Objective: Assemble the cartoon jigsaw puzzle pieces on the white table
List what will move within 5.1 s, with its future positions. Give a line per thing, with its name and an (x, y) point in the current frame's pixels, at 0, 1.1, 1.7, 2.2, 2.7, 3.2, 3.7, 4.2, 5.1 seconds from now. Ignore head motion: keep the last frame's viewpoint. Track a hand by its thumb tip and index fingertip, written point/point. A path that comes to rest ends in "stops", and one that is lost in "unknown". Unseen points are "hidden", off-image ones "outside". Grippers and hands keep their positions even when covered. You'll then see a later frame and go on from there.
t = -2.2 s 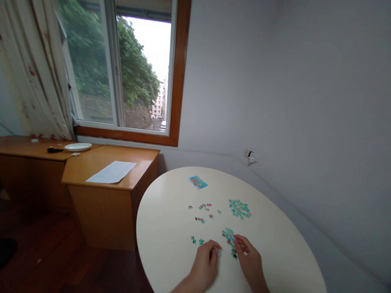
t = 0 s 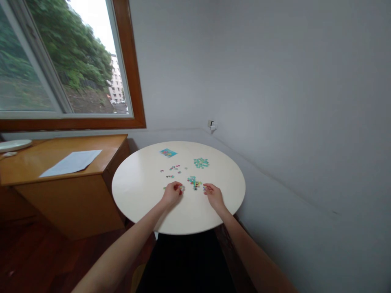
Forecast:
green and yellow puzzle piece: (182, 189) (182, 173) (174, 168) (174, 168) (179, 172) (181, 174) hidden hidden hidden
yellow and purple multicolored puzzle piece: (205, 188) (199, 177) (200, 174) (199, 173) (200, 175) (198, 175) (187, 182) (186, 187) hidden
left hand: (181, 188)/(183, 188) (182, 171)/(182, 170) (173, 168)/(173, 166) (174, 168)/(173, 168) (179, 173)/(180, 175) (179, 177)/(181, 179) stops
right hand: (204, 187)/(202, 186) (199, 177)/(198, 176) (200, 173)/(200, 172) (199, 174)/(198, 173) (200, 174)/(198, 174) (198, 176)/(196, 175) (188, 182)/(186, 182) (186, 187)/(184, 187) (175, 194)/(175, 190)

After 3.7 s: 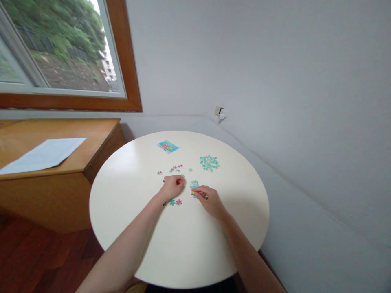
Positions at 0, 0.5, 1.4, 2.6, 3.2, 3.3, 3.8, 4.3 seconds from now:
pink puzzle piece: (179, 202) (179, 202) (179, 201) (183, 202) (203, 184) (204, 183) (204, 182) (201, 183)
pink puzzle piece: (180, 166) (180, 166) (180, 166) (180, 166) (181, 165) (181, 166) (180, 166) (188, 174)
left hand: (182, 183)/(184, 186) (181, 183)/(183, 185) (180, 182)/(183, 183) (180, 179)/(182, 182) (180, 165)/(178, 164) (180, 165)/(177, 164) (177, 168)/(179, 168) (186, 173)/(187, 177)
right hand: (195, 193)/(191, 192) (191, 198)/(189, 198) (177, 209)/(177, 203) (182, 201)/(184, 203) (204, 182)/(205, 184) (205, 181)/(205, 183) (205, 181)/(206, 182) (204, 182)/(202, 183)

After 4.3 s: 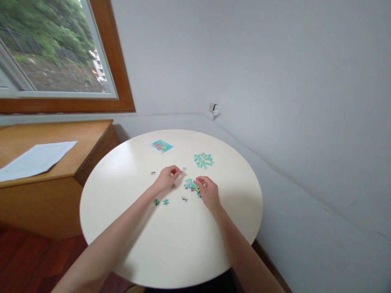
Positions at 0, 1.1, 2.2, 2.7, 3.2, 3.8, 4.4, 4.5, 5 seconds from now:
pink puzzle piece: (195, 181) (194, 183) (188, 186) (191, 187) (191, 188) stops
pink puzzle piece: (181, 173) (184, 181) (184, 182) (184, 183) (184, 186) stops
left hand: (179, 172)/(180, 175) (183, 183)/(185, 183) (188, 184)/(186, 184) (183, 183)/(184, 184) (183, 188)/(186, 186) (183, 189)/(188, 189) stops
right hand: (197, 180)/(196, 181) (195, 182)/(193, 181) (189, 186)/(188, 183) (193, 188)/(189, 188) (193, 188)/(189, 190) (191, 190)/(188, 192) stops

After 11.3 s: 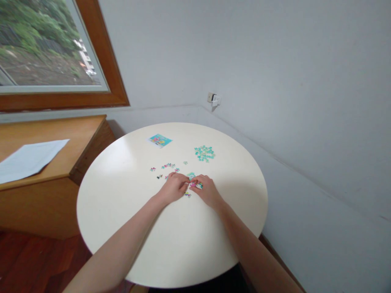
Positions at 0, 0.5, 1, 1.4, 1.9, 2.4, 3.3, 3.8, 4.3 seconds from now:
pink puzzle piece: (192, 184) (193, 185) (193, 186) (193, 185) (195, 186) (195, 182) (184, 191) stops
left hand: (187, 184)/(191, 185) (186, 184)/(191, 187) (186, 184)/(191, 185) (186, 183)/(191, 186) (178, 174)/(183, 174) (174, 171)/(178, 172) (174, 172)/(178, 173) (174, 172)/(178, 173) (167, 167)/(171, 168)
right hand: (191, 187)/(190, 183) (191, 186)/(190, 182) (192, 187)/(192, 182) (192, 186)/(192, 185) (197, 183)/(198, 188) (194, 182)/(195, 188) (185, 190)/(185, 192) (199, 181)/(196, 182) (198, 181)/(196, 183)

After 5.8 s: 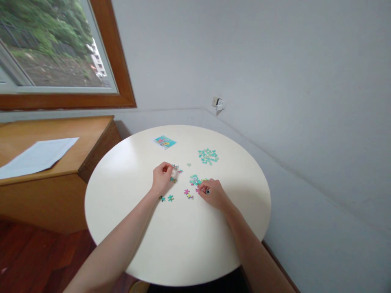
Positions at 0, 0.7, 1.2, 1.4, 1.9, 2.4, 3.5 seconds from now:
left hand: (170, 167)/(173, 169) (163, 166)/(167, 167) (163, 169)/(167, 168) (163, 171)/(168, 167) (164, 171)/(169, 171) (161, 167)/(166, 166) (162, 173)/(161, 175)

